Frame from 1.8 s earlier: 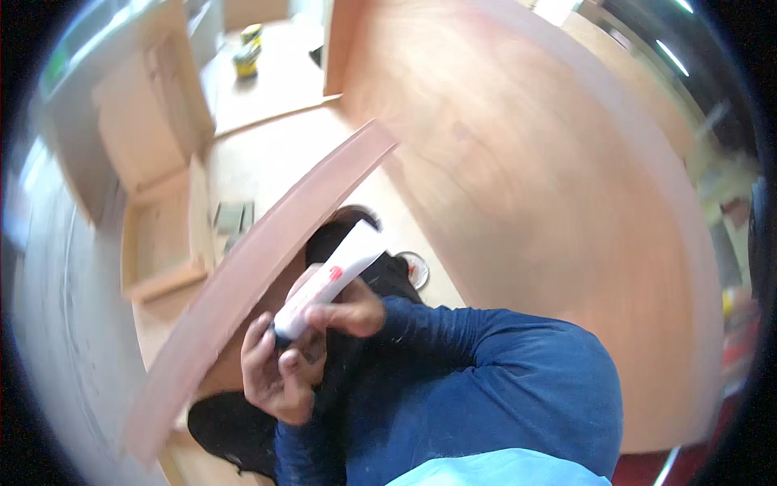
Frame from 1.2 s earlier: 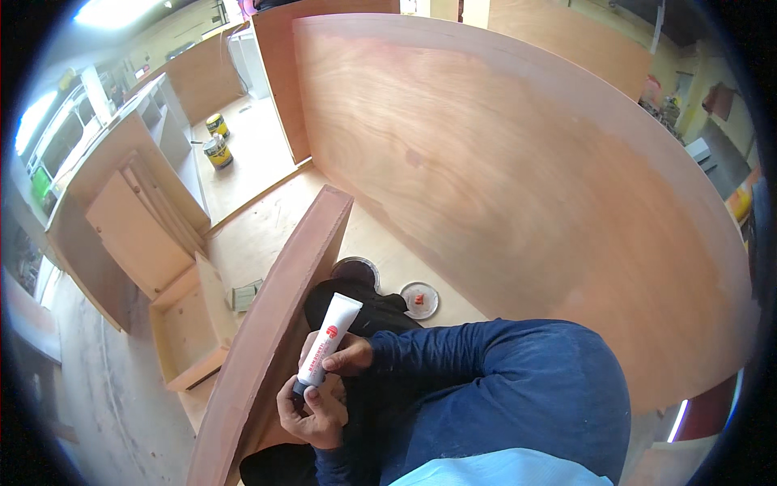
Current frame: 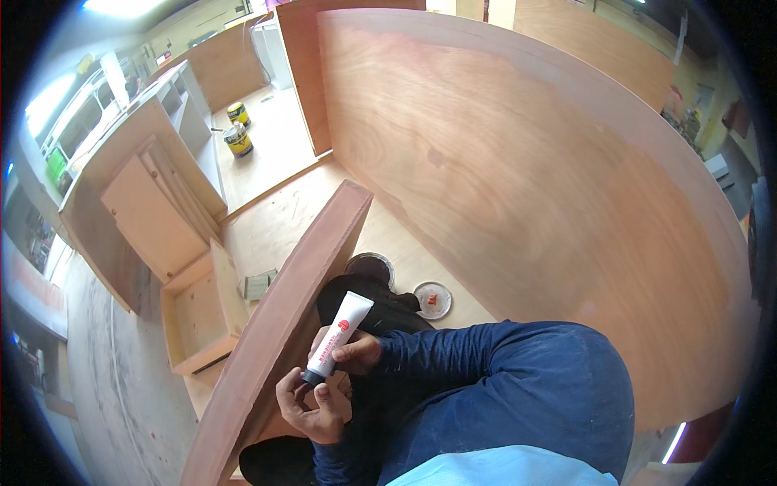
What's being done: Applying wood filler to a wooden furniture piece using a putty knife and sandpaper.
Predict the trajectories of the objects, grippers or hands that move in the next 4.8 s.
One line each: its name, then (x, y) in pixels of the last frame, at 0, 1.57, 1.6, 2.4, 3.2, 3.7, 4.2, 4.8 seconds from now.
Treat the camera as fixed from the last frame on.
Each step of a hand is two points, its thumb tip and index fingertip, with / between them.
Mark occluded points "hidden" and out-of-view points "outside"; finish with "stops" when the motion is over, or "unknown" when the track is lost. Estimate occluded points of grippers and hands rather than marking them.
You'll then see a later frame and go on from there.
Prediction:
white tube with black cap: (338, 337) (343, 333) (343, 334) (349, 332) (351, 335) (364, 325) (360, 336) (364, 334)
left hand: (319, 383)/(302, 378) (333, 382)/(309, 372) (333, 382)/(309, 372) (340, 374)/(321, 364) (349, 372)/(324, 359) outside outside outside
right hand: (339, 354)/(318, 348) (346, 353)/(324, 348) (347, 353)/(324, 348) (360, 342)/(334, 335) (364, 337)/(339, 333) (376, 323)/(348, 320) (375, 333)/(347, 334) (378, 333)/(352, 334)

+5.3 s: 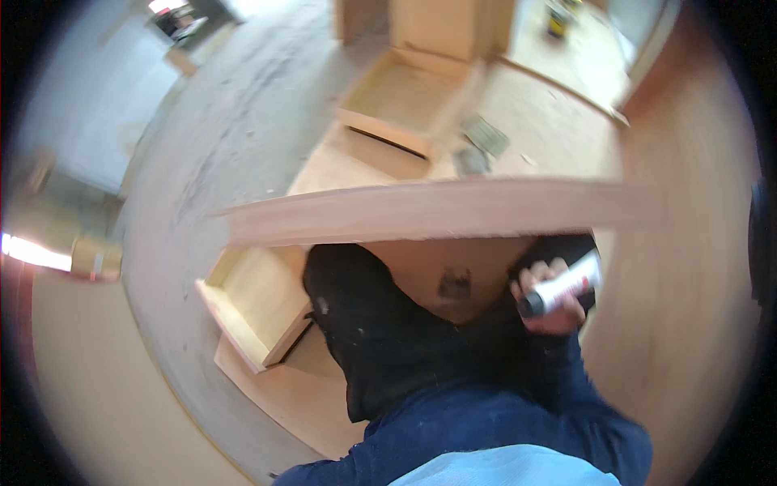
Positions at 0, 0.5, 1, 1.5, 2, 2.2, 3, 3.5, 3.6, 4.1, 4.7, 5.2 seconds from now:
white tube with black cap: (561, 287) (656, 271) (598, 245) hidden hidden hidden hidden hidden hidden hidden hidden hidden
metal scraper with wide taped grip: hidden hidden hidden hidden hidden hidden hidden (240, 252) (226, 312) (373, 329) (312, 340) (233, 349)
left hand: (360, 375)/(357, 380) (352, 410)/(345, 411) (421, 402)/(424, 384) (426, 241)/(427, 237) unknown
right hand: (571, 305)/(557, 276) (653, 275)/(644, 257) (583, 247)/(595, 255) (623, 219)/(627, 206) (477, 248)/(477, 232) (484, 252)/(482, 233) (486, 263)/(489, 246) (480, 291)/(454, 254) (483, 289)/(459, 255) (467, 299)/(465, 264) (470, 298)/(473, 284) (463, 304)/(458, 299)

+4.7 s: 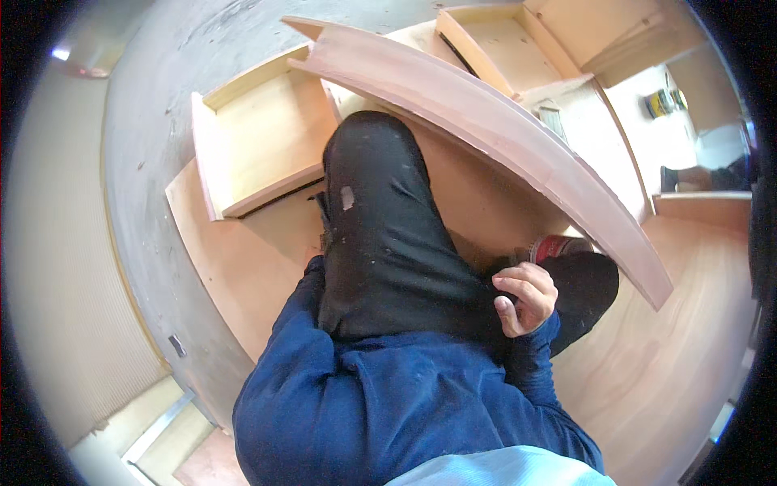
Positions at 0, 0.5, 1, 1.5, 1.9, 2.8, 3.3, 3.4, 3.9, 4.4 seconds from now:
metal scraper with wide taped grip: (283, 237) (201, 220) (561, 284) (567, 253) (570, 229) (542, 208) (533, 205) (527, 204) (536, 289) (551, 268)
metal scraper with narrow grip: hidden hidden (476, 269) (464, 281) (466, 286) (531, 253) (531, 252) (530, 252) (530, 223) (535, 191)
left hand: (333, 250)/(318, 250) (185, 223)/(177, 226) (548, 261)/(547, 239) (540, 244)/(532, 244) (534, 234)/(526, 239) (533, 192)/(533, 158) (517, 188)/(522, 162) (512, 185)/(518, 160) (526, 264)/(531, 260) (547, 271)/(546, 263)
right hand: (495, 295)/(502, 283) (483, 295)/(485, 290) (539, 307)/(534, 289) (598, 278)/(579, 246) (559, 269)/(551, 242) (578, 278)/(579, 260) (569, 289)/(579, 269) (567, 288)/(576, 269) (572, 281)/(561, 264) (518, 300)/(518, 277)

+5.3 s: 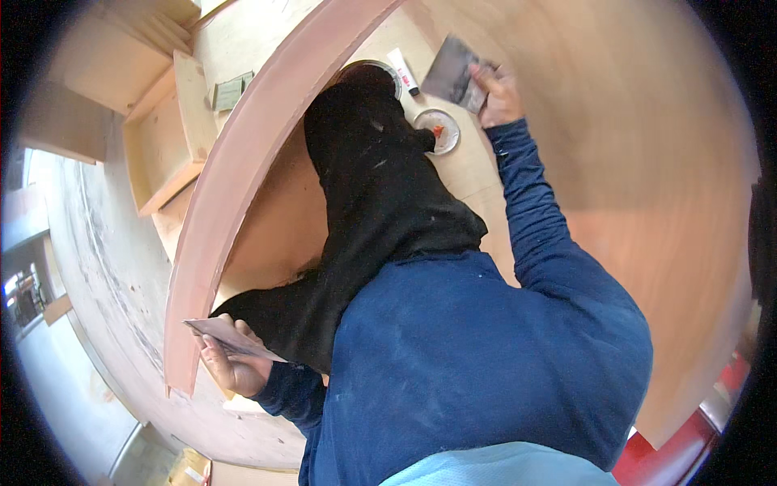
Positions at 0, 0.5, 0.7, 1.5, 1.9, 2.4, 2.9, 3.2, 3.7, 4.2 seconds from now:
metal scraper with wide taped grip: (455, 73) (413, 90) (381, 74) hidden hidden (370, 83) (426, 56) (468, 69) (439, 90) (433, 95)
metal scraper with narrow grip: (233, 338) (263, 300) (275, 296) (293, 323) (292, 314) (282, 220) (382, 128) (416, 76) (405, 70) (401, 66)
left hand: (211, 345)/(192, 317) (231, 308)/(224, 278) (246, 308)/(239, 278) (283, 335)/(265, 320) (280, 326)/(263, 313) (262, 241)/(241, 213) (369, 127)/(364, 108) (395, 74)/(393, 63) (394, 82)/(394, 65) (397, 83)/(396, 59)
right hand: (473, 71)/(473, 63) (418, 88)/(418, 83) (386, 69)/(383, 63) (341, 100)/(337, 95) (345, 97)/(337, 92) (385, 83)/(375, 74) (433, 65)/(427, 58) (470, 81)/(465, 59) (455, 116)/(450, 92) (453, 118)/(446, 89)

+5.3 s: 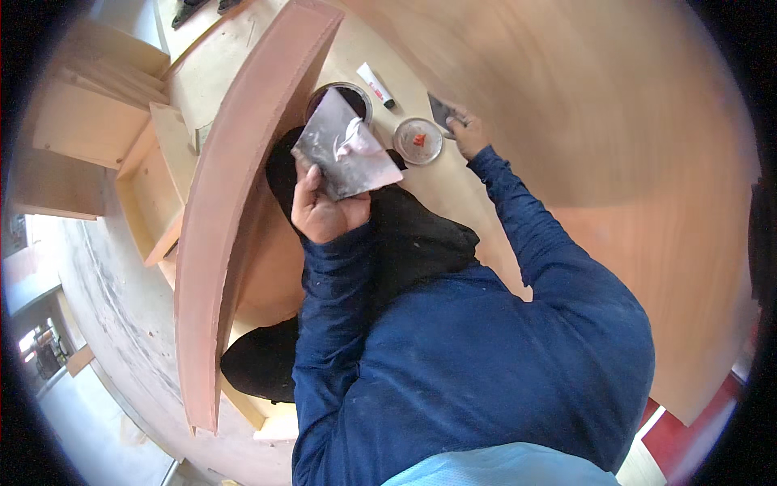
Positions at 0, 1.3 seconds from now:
metal scraper with wide taped grip: (443, 114) (429, 148)
right hand: (448, 118)/(443, 104) (437, 162)/(426, 151)

